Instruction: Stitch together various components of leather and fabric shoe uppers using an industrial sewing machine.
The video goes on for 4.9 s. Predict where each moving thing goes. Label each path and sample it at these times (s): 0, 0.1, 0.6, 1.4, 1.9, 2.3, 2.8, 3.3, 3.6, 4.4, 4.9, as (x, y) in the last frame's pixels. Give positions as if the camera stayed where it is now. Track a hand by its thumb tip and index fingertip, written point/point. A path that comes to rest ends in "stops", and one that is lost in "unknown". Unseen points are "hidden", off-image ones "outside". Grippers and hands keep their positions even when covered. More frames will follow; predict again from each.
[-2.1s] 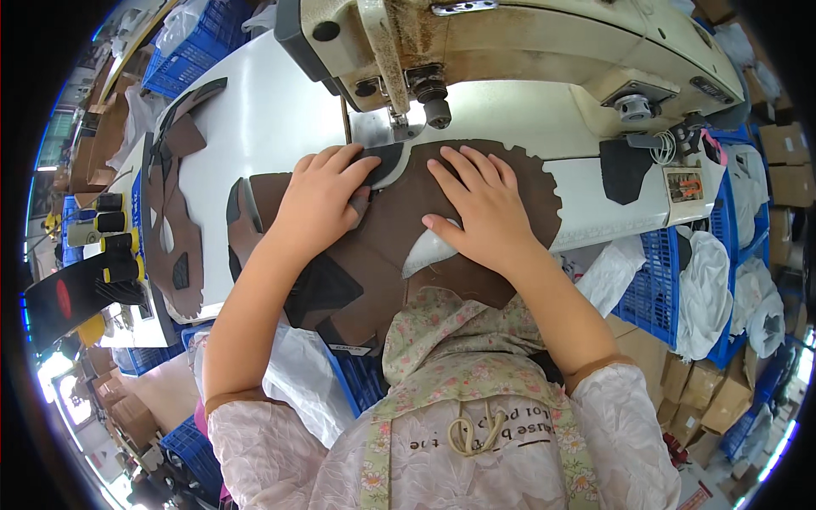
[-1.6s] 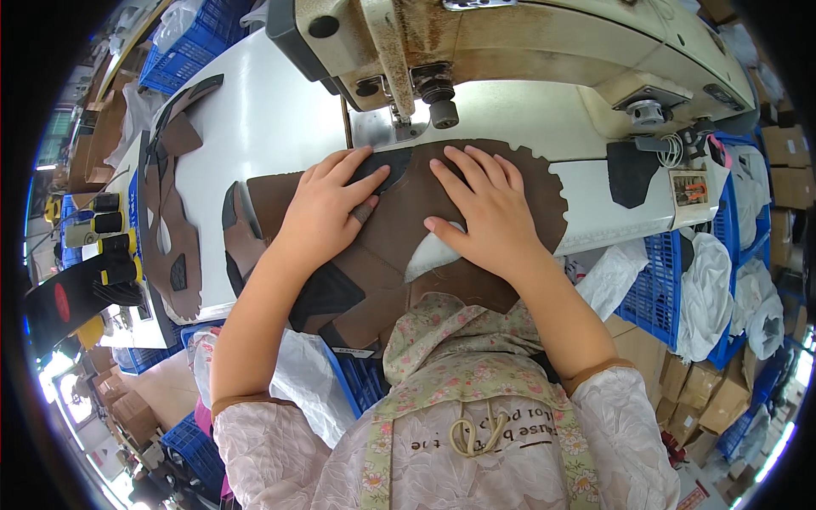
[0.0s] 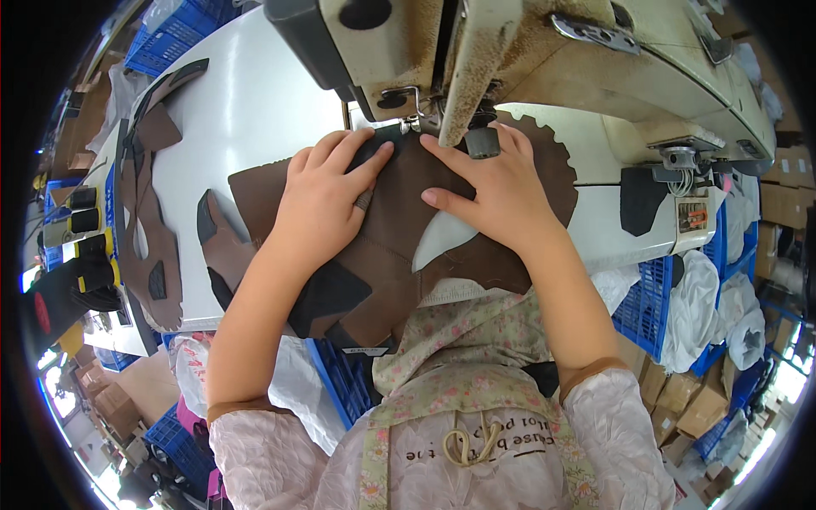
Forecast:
brown leather shoe upper: (395, 232) (395, 231) (396, 230) (399, 222) (396, 223) (396, 222) (395, 223) (400, 217) (401, 216) (422, 210) (443, 204)
black fabric patch: (374, 148) (374, 147) (376, 148) (370, 152) (369, 151) (368, 152) (371, 149) (359, 147) stops
left hand: (358, 186)/(386, 149) (349, 192)/(384, 146) (353, 190)/(385, 151) (336, 200)/(390, 152) (336, 200)/(391, 150) (334, 199)/(389, 149) (338, 211)/(385, 155) (345, 221)/(385, 157) (341, 221)/(379, 165) (361, 223)/(388, 168) (392, 196)/(395, 156)
right hand: (430, 198)/(446, 163) (430, 198)/(449, 166) (430, 200)/(450, 169) (426, 200)/(437, 162) (427, 200)/(437, 158) (426, 199)/(433, 153) (428, 198)/(435, 156) (434, 190)/(441, 152) (431, 188)/(433, 137) (448, 166)/(445, 130) (461, 164)/(462, 143)

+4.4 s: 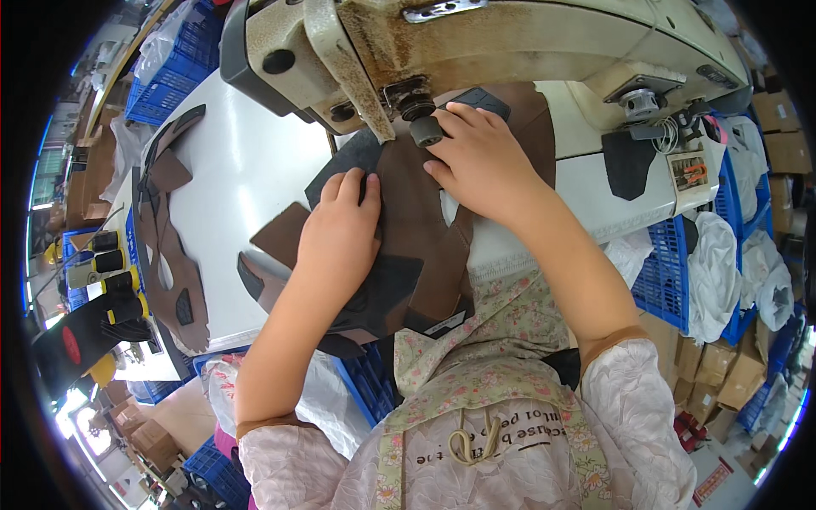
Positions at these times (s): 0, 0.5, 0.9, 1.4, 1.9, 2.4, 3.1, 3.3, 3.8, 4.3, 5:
brown leather shoe upper: (412, 210) (432, 202) (436, 188) (422, 184) (425, 185) (421, 178) (405, 170) (403, 166) (400, 163) (394, 165) (410, 167)
black fabric patch: (344, 166) (347, 165) (351, 159) (351, 154) (354, 155) (351, 152) (345, 139) (345, 136) (343, 128) (349, 141) (346, 153)
left hand: (359, 230)/(375, 177) (383, 202)/(381, 165) (397, 201)/(392, 166) (393, 197)/(396, 166) (372, 214)/(396, 174) (377, 204)/(398, 173) (356, 182)/(373, 163) (350, 178)/(366, 160) (347, 173)/(365, 154) (346, 178)/(348, 161) (408, 198)/(377, 172)
right hand: (429, 166)/(420, 134) (442, 162)/(440, 142) (457, 133)/(433, 113) (455, 212)/(437, 194) (466, 261)/(449, 226) (461, 257)/(446, 222) (423, 246)/(414, 210) (417, 240)/(410, 205) (411, 230)/(405, 195) (395, 238)/(402, 196) (423, 213)/(424, 163)

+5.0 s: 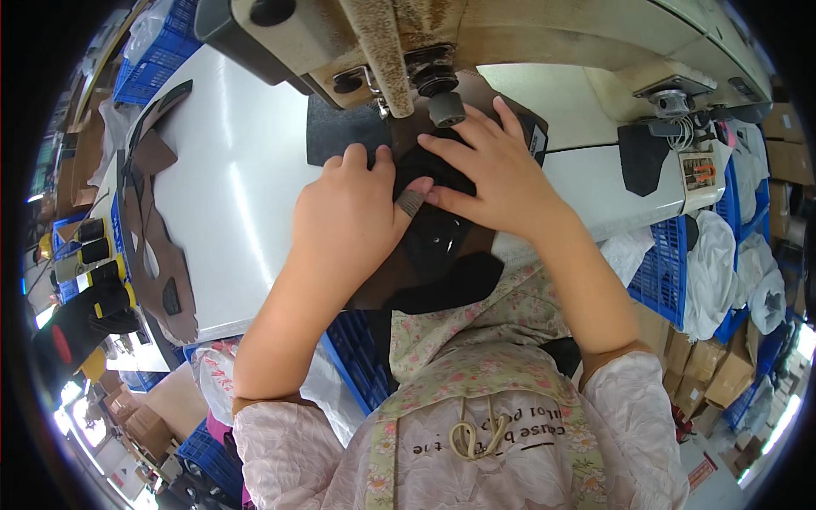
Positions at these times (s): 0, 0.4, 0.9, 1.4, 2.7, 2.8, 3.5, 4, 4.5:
brown leather shoe upper: (414, 147) (417, 149) (420, 150) (417, 149) (432, 145) stops
black fabric patch: (344, 130) (346, 126) (349, 126) (348, 123) (340, 117) (341, 115) (339, 115) (341, 114) (348, 131)
left hand: (412, 181)/(378, 151) (400, 177)/(379, 158) (402, 179)/(385, 157) (399, 174)/(383, 155) (379, 153)/(371, 133) (378, 150)/(373, 133) (378, 150)/(380, 133) (379, 152)/(380, 135) (356, 208)/(373, 164)

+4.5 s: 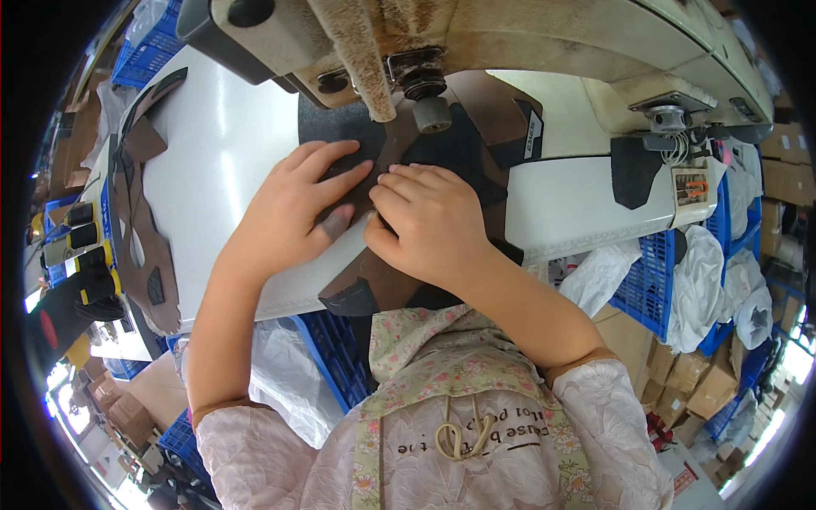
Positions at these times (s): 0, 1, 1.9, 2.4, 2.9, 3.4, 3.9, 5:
brown leather shoe upper: (421, 147) (416, 136) (417, 119) (415, 119) (407, 123) (405, 125) stops
black fabric patch: (338, 127) (335, 116) (331, 100) (324, 107) (319, 128) stops
left hand: (341, 206)/(361, 163) (315, 203)/(353, 150) (316, 177)/(353, 124) (354, 179)/(358, 133) (380, 184)/(373, 137) (385, 197)/(373, 140) (378, 211)/(370, 144) (378, 216)/(372, 152)
right hand: (379, 212)/(388, 202) (367, 197)/(374, 185) (362, 178)/(366, 151) (382, 173)/(383, 154) (414, 163)/(405, 146) (409, 181)/(401, 157) (403, 181)/(398, 164) (403, 187)/(396, 166)

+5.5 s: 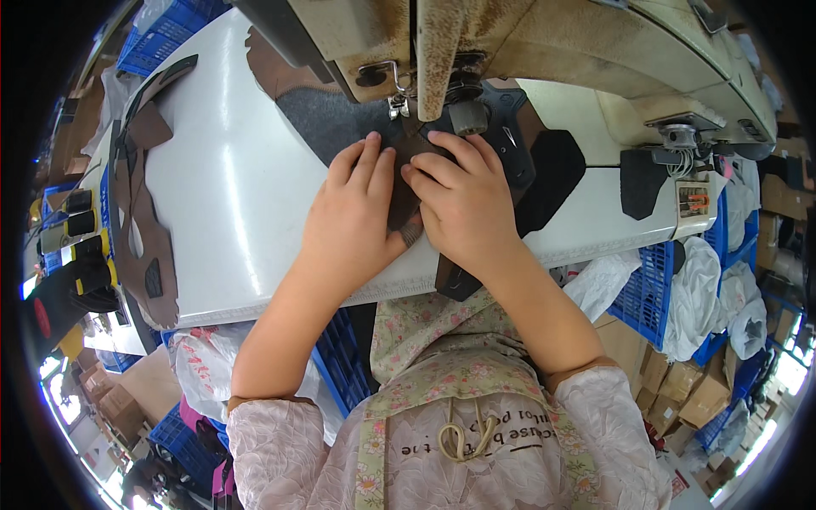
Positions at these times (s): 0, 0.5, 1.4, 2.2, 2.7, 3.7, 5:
brown leather shoe upper: (421, 127) (420, 130) (422, 116) (416, 109) (410, 122) stops
black fabric patch: (330, 121) (329, 122) (329, 98) (328, 95) (330, 138) (354, 135) (358, 134)
left hand: (401, 213)/(388, 148) (391, 224)/(388, 150) (392, 191)/(378, 121) (374, 185)/(376, 114) (454, 207)/(396, 127) (340, 176)/(368, 130) (350, 172)/(372, 132)
right hand: (421, 196)/(412, 170) (421, 193)/(416, 173) (409, 179)/(399, 143) (404, 172)/(400, 140) (461, 149)/(437, 128) (443, 168)/(423, 144) (457, 161)/(426, 146)

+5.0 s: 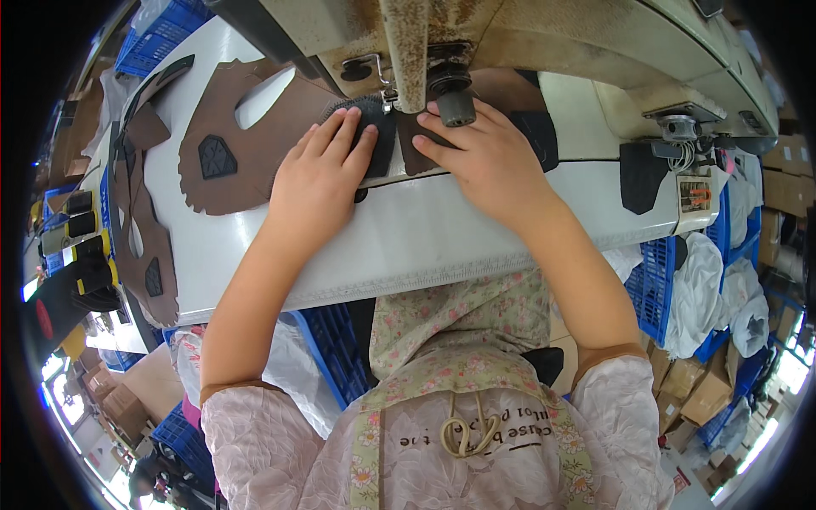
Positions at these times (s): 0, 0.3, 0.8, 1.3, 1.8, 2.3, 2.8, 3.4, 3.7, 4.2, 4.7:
brown leather shoe upper: (405, 121) (405, 119) (402, 116) (402, 115) (404, 116) (405, 113) (267, 111) (260, 103) stops
black fabric patch: (353, 130) (350, 127) (347, 123) (336, 121) (335, 116) (329, 114) (320, 110) (305, 109) (302, 104) stops
left hand: (346, 169)/(368, 128) (349, 163)/(366, 120) (337, 161)/(366, 112) (341, 159)/(371, 115) (331, 167)/(361, 138) (340, 165)/(366, 134) (355, 146)/(371, 126) (357, 135)/(369, 117) (355, 127)/(367, 110) (345, 131)/(365, 112) (346, 129)/(365, 111)
right hand: (453, 156)/(421, 141) (451, 154)/(420, 137) (451, 145)/(415, 130) (443, 146)/(423, 131) (438, 143)/(423, 127) (440, 137)/(419, 123) (435, 124)/(421, 115) (435, 121)/(420, 108) (437, 112)/(419, 99) stops

